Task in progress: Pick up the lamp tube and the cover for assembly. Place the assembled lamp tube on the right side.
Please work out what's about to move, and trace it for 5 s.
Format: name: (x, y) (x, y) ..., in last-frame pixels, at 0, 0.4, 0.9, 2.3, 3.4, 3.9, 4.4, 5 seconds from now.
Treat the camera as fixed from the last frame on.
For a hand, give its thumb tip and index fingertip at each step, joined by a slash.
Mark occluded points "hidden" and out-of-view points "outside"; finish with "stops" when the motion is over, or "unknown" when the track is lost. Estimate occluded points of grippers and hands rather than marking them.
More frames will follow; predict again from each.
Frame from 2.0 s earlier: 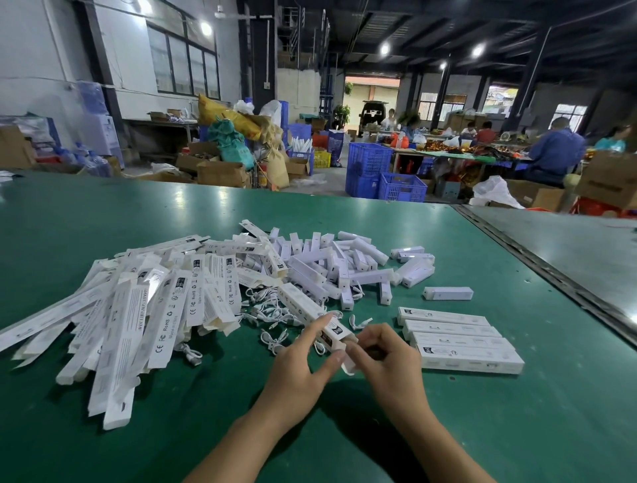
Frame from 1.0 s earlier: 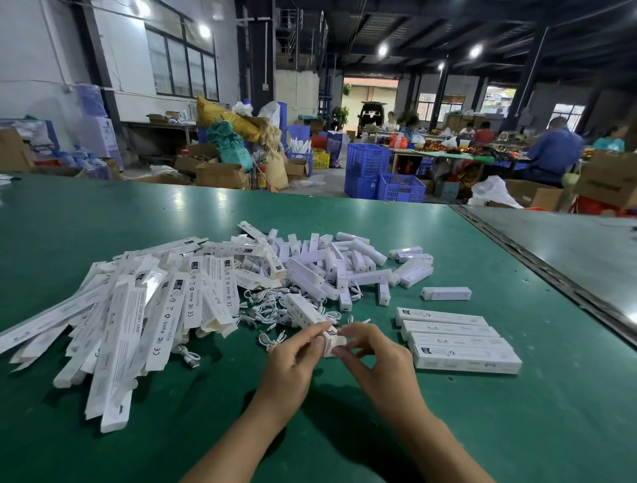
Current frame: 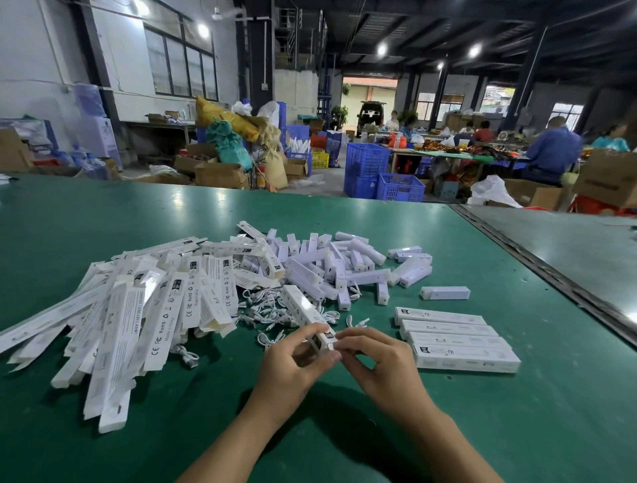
long white lamp box: (307, 316) (314, 319) (346, 302) (466, 375) (459, 361) stops
long white lamp box: (213, 297) (213, 297) (213, 297) (213, 296) (277, 288) (343, 287) (342, 290) (281, 344)
left hand: (341, 355)/(333, 326) (339, 351)/(336, 334) (332, 349)/(345, 324) (232, 319)/(241, 323) (301, 335)/(297, 320) (340, 367)/(339, 321) (325, 352)/(335, 336) (275, 310)/(276, 298)
right hand: (341, 351)/(336, 344) (336, 353)/(344, 336) (330, 347)/(322, 351) (424, 328)/(425, 339) (352, 339)/(358, 329) (329, 352)/(338, 313) (335, 349)/(338, 327) (313, 379)/(309, 358)

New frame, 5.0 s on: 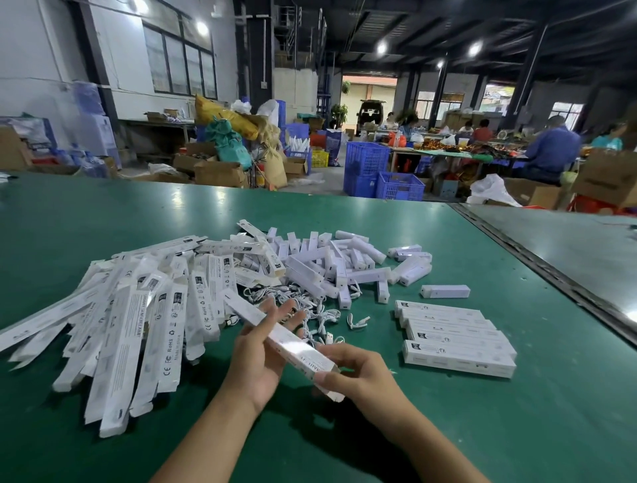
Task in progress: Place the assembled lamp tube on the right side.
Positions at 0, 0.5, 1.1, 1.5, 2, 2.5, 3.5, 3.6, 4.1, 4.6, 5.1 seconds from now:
long white lamp box: (283, 342) (290, 341) (322, 305) (318, 309) (315, 312) (315, 311) (319, 309) (322, 310) (335, 315) (334, 321) (306, 315)
left hand: (276, 308)/(277, 296) (285, 316)/(296, 306) (344, 364)/(332, 312) (335, 345)/(325, 312) (325, 340)/(321, 317) (326, 338)/(324, 316) (330, 344)/(329, 321) (333, 346)/(332, 322) (318, 355)/(337, 333) (334, 352)/(339, 330) (278, 312)/(277, 289)
right hand: (314, 376)/(311, 356) (320, 370)/(319, 353) (334, 348)/(352, 349) (344, 338)/(339, 349) (339, 371)/(327, 342) (340, 343)/(345, 322) (339, 351)/(340, 347) (338, 352)/(342, 338) (330, 360)/(340, 344) (333, 350)/(329, 339) (340, 355)/(339, 342)

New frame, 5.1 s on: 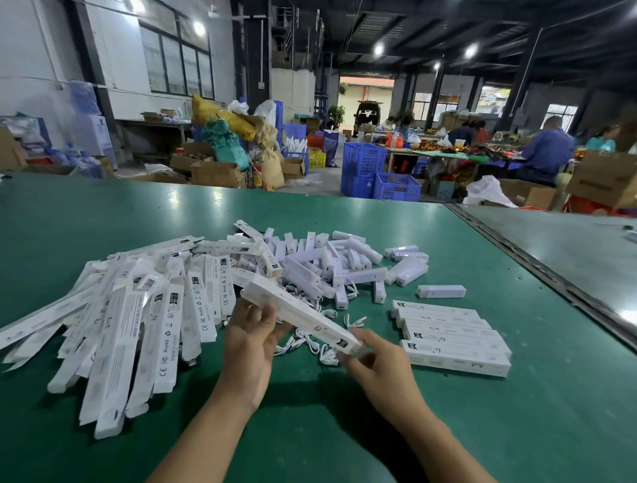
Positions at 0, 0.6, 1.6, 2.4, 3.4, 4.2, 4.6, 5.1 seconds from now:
long white lamp box: (303, 316) (285, 332) (279, 321) (255, 311) (266, 308) (289, 315) (279, 316) (271, 322)
small white lamp tube: hidden hidden (350, 315) (346, 332) (342, 340) hidden hidden hidden
left hand: (275, 313)/(274, 289) (257, 307)/(230, 293) (279, 314)/(263, 287) (274, 309)/(256, 294) (294, 316)/(280, 296) (319, 328)/(308, 302) (303, 322)/(282, 291) (286, 322)/(246, 290)
right hand: (337, 355)/(336, 342) (330, 315)/(332, 313) (363, 319)/(362, 311) (375, 334)/(370, 343) (364, 338)/(376, 349) (331, 373)/(326, 344) (340, 352)/(334, 344) (343, 351)/(339, 344)

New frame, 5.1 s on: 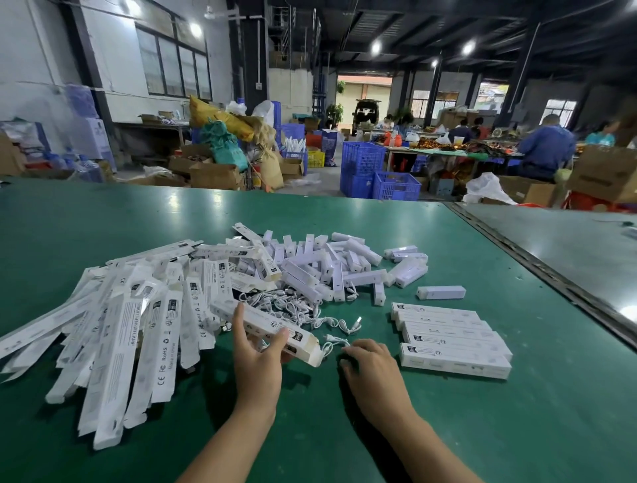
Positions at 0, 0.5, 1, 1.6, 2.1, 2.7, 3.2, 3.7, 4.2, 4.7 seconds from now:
long white lamp box: (270, 328) (268, 327) (273, 328) (281, 326) (288, 323) (292, 324) (295, 325) (301, 328) (300, 326) (312, 319)
coiled white cable: (340, 344) (351, 367) (350, 367) (344, 361) (339, 358) (339, 360) hidden hidden hidden hidden
left hand: (285, 327)/(244, 296) (286, 328)/(244, 296) (291, 329)/(248, 296) (298, 333)/(236, 304) (309, 336)/(256, 298) (313, 336)/(266, 299) (318, 338)/(269, 300) (324, 342)/(271, 296) (315, 337)/(302, 305) (332, 345)/(328, 314)
right hand: (342, 355)/(338, 348) (349, 357)/(351, 347) (344, 369)/(345, 349) (339, 370)/(332, 341) (335, 370)/(343, 343) (333, 366)/(345, 358) (334, 363)/(346, 354) (335, 362)/(344, 367) (332, 362)/(336, 363) (336, 363)/(347, 364)

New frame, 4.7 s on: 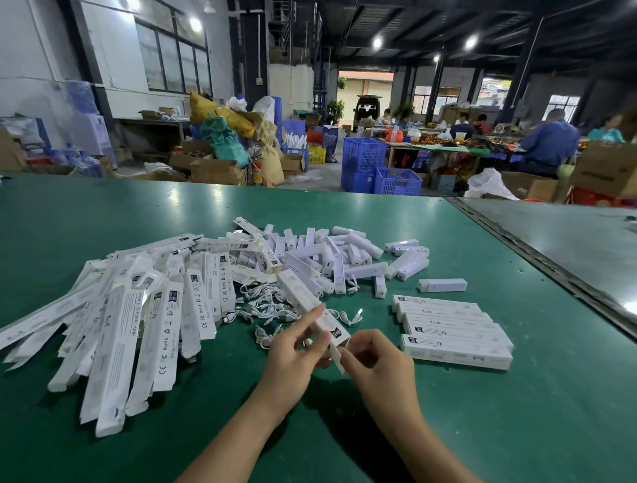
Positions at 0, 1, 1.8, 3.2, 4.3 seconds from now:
long white lamp box: (313, 309) (305, 310) (319, 313) (329, 314) (460, 364)
left hand: (332, 334)/(329, 304) (333, 346)/(326, 317) (327, 337)/(339, 312) (349, 348)/(349, 320) (240, 307)/(255, 318)
right hand: (337, 353)/(348, 354) (333, 370)/(331, 337) (340, 352)/(343, 337) (353, 337)/(348, 340) (403, 335)/(392, 343)

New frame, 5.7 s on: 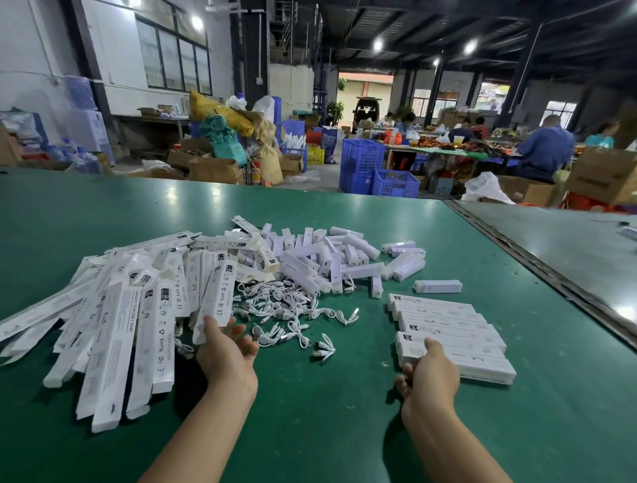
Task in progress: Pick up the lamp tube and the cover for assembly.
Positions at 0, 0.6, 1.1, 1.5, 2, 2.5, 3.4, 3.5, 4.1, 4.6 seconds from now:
long white lamp box: (218, 299) (380, 313) (383, 298) (362, 296) (302, 334) (300, 341) (345, 315) (343, 321) (335, 306) (327, 304)
left hand: (209, 314)/(235, 319) (344, 344)/(351, 320) (360, 374)/(361, 317) (347, 374)/(357, 323) (293, 312)/(301, 301) (290, 314)/(302, 307) (355, 359)/(349, 313) (354, 361)/(350, 318) (331, 338)/(334, 306) (339, 342)/(339, 307)
right hand: (424, 342)/(420, 348) (365, 324)/(359, 319) (375, 317)/(344, 318) (372, 319)/(345, 320) (316, 363)/(318, 352) (316, 367)/(319, 354) (359, 325)/(331, 330) (356, 328)/(329, 333) (339, 348)/(343, 336) (338, 348)/(342, 348)

